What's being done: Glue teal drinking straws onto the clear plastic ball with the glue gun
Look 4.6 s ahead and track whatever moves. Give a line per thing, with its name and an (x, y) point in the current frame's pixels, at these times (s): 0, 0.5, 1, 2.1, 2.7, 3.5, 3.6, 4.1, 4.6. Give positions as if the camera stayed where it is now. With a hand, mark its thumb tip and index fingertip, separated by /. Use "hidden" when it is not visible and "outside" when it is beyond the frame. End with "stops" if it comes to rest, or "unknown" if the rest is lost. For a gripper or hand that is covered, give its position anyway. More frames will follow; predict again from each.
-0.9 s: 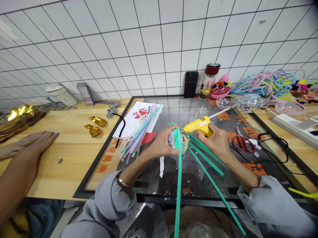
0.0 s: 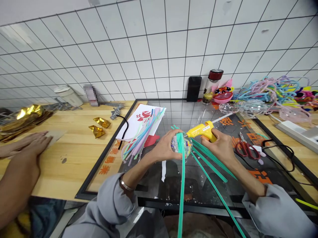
yellow glue gun: (203, 130) (203, 130) (203, 129) (209, 126) (209, 127) (213, 128) stops
right hand: (203, 137)/(211, 142) (203, 137)/(211, 141) (203, 137)/(211, 142) (207, 130)/(214, 135) (207, 129)/(205, 122) (190, 148)/(183, 146) (190, 148)/(183, 146) (188, 148)/(183, 147) (188, 148)/(182, 145)

